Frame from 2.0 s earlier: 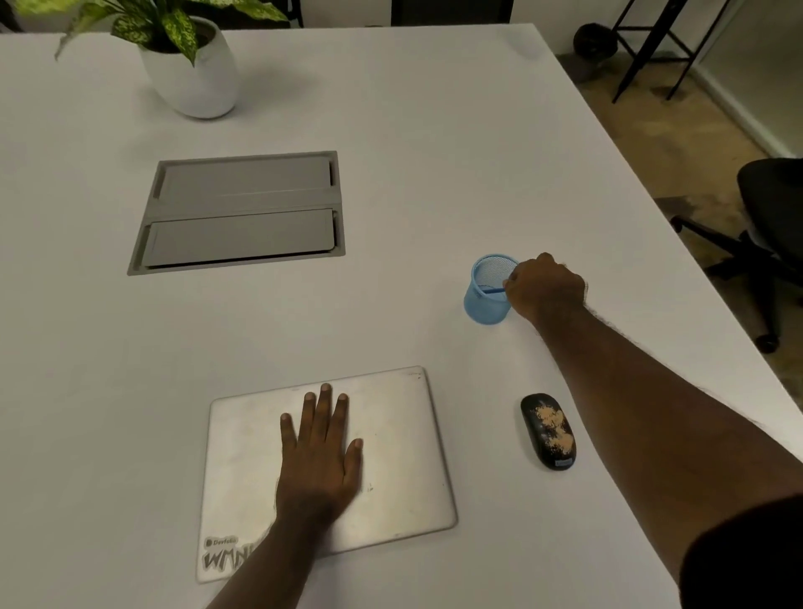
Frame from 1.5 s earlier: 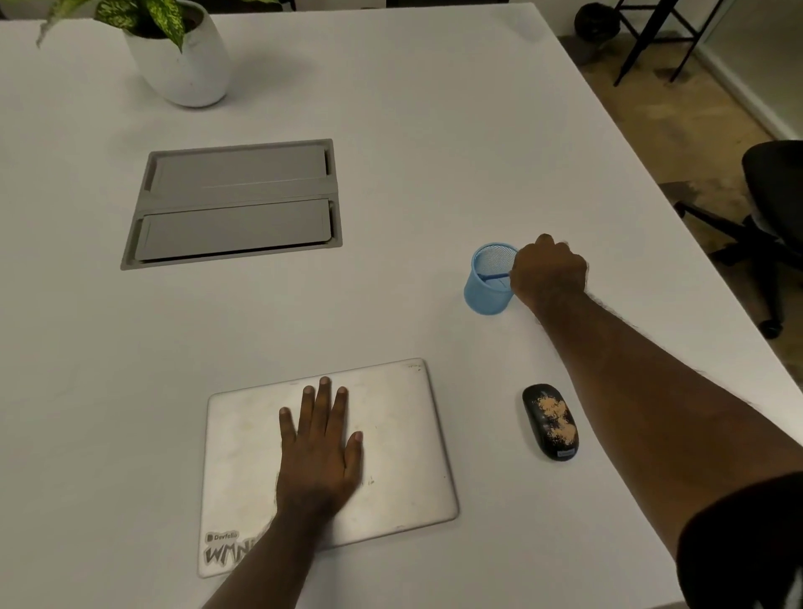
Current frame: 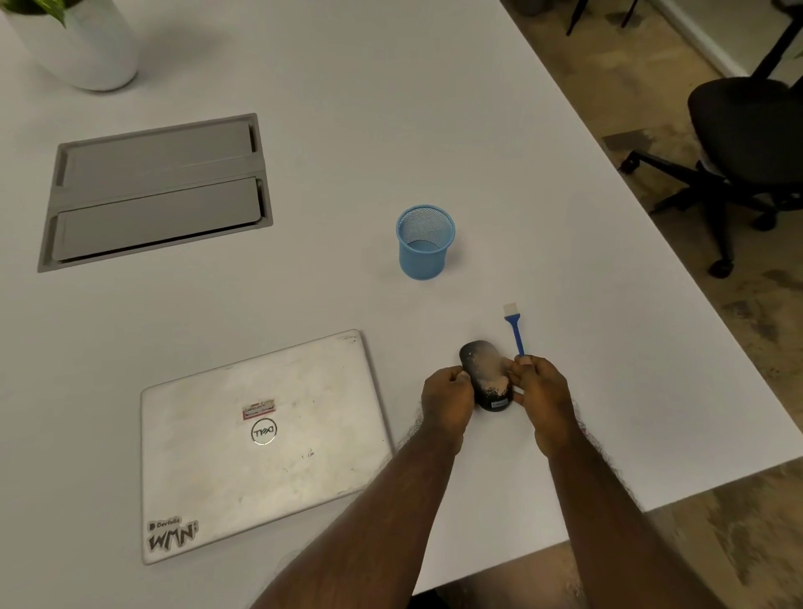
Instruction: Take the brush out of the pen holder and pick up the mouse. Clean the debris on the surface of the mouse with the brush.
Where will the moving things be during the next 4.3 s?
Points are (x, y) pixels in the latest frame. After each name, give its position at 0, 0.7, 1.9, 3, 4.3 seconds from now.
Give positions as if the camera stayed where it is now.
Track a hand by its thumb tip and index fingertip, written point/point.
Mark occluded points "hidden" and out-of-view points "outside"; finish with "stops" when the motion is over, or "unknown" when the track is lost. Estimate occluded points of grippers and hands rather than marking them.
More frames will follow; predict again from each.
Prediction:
small blue brush with white bristles: (518, 339) (519, 337) (744, 549) hidden hidden
black Lenovo computer mouse: (486, 375) (486, 374) (567, 503) outside outside
left hand: (462, 376)/(478, 377) (463, 370)/(467, 370) (540, 480)/(573, 485) outside outside
right hand: (524, 359)/(512, 357) (526, 359)/(512, 357) outside/(720, 584) unknown

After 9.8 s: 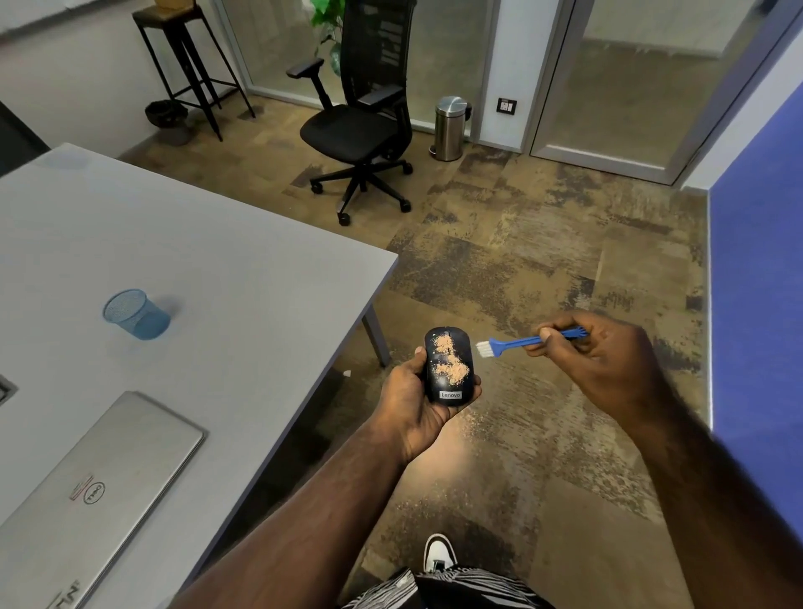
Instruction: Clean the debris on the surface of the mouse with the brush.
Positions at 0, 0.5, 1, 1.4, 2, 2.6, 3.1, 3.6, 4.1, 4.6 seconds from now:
small blue brush with white bristles: (527, 342) (512, 349) (513, 342) (511, 338) (516, 326) (512, 366) (517, 376) (513, 357) (483, 381) (533, 350)
right hand: (541, 335)/(535, 333) (528, 339)/(522, 339) (528, 332)/(522, 332) (526, 327)/(521, 325) (532, 323)/(523, 320) (529, 356)/(521, 357) (534, 369)/(525, 372) (535, 350)/(524, 348) (501, 371)/(493, 369) (554, 343)/(543, 338)

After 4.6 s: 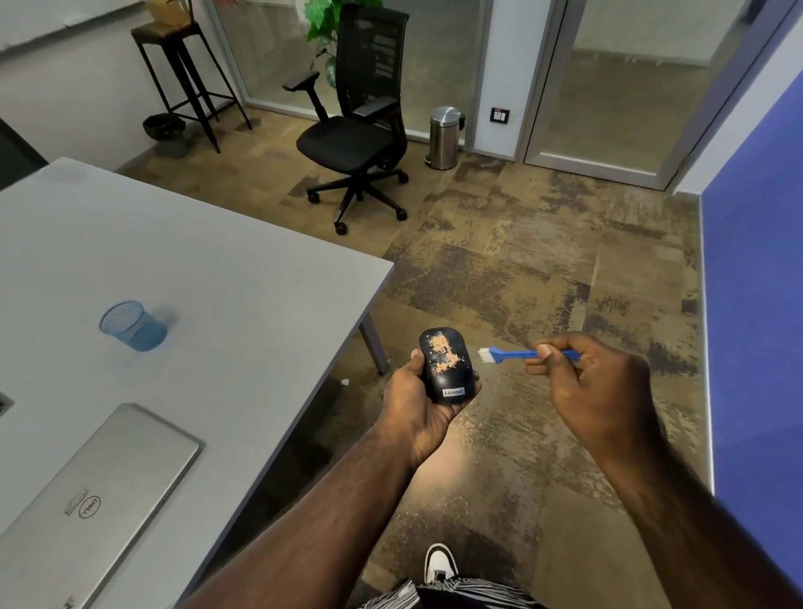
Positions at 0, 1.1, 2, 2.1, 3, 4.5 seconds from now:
small blue brush with white bristles: (524, 355) (521, 351) (514, 346) (520, 338) (520, 340) (537, 338)
black Lenovo computer mouse: (448, 365) (449, 366) (458, 370) (459, 371) (460, 370) (470, 378)
left hand: (420, 352)/(455, 355) (422, 352)/(459, 353) (432, 353)/(472, 363) (433, 354)/(471, 365) (434, 355)/(471, 362) (443, 362)/(481, 371)
right hand: (545, 348)/(534, 343) (539, 341)/(531, 340) (532, 330)/(524, 334) (537, 325)/(528, 328) (540, 326)/(530, 326) (555, 326)/(548, 330)

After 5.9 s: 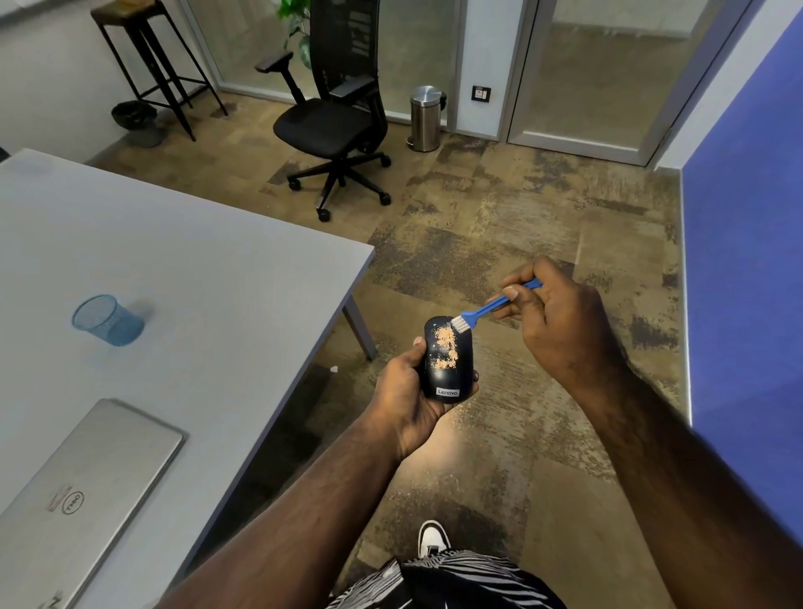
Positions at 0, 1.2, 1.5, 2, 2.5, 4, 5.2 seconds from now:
small blue brush with white bristles: (494, 305) (481, 343) (494, 311) (493, 322) (497, 309) (493, 312) (501, 298)
right hand: (512, 282)/(505, 284) (496, 322)/(490, 321) (513, 291)/(504, 291) (513, 299)/(505, 299) (515, 288)/(507, 288) (508, 291)/(499, 293) (518, 284)/(510, 287)

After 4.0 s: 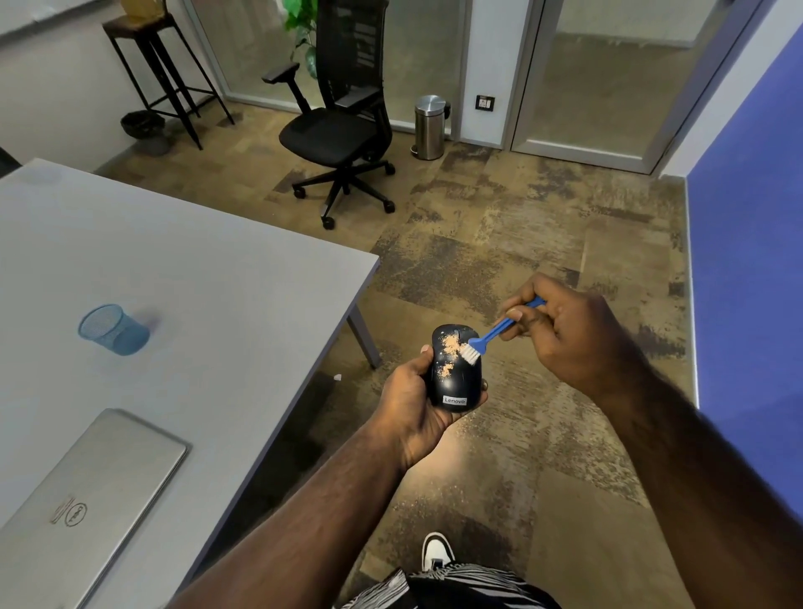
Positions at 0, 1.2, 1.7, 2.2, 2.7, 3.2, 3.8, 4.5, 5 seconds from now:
small blue brush with white bristles: (501, 328) (508, 314) (503, 335) (499, 363) (498, 372) (506, 342) (497, 335) (516, 315) (506, 331)
right hand: (516, 306)/(507, 309) (526, 299)/(518, 302) (520, 314)/(514, 317) (513, 341)/(509, 343) (513, 353)/(505, 352) (524, 322)/(518, 319) (515, 327)/(510, 324) (537, 304)/(527, 301) (524, 313)/(518, 314)

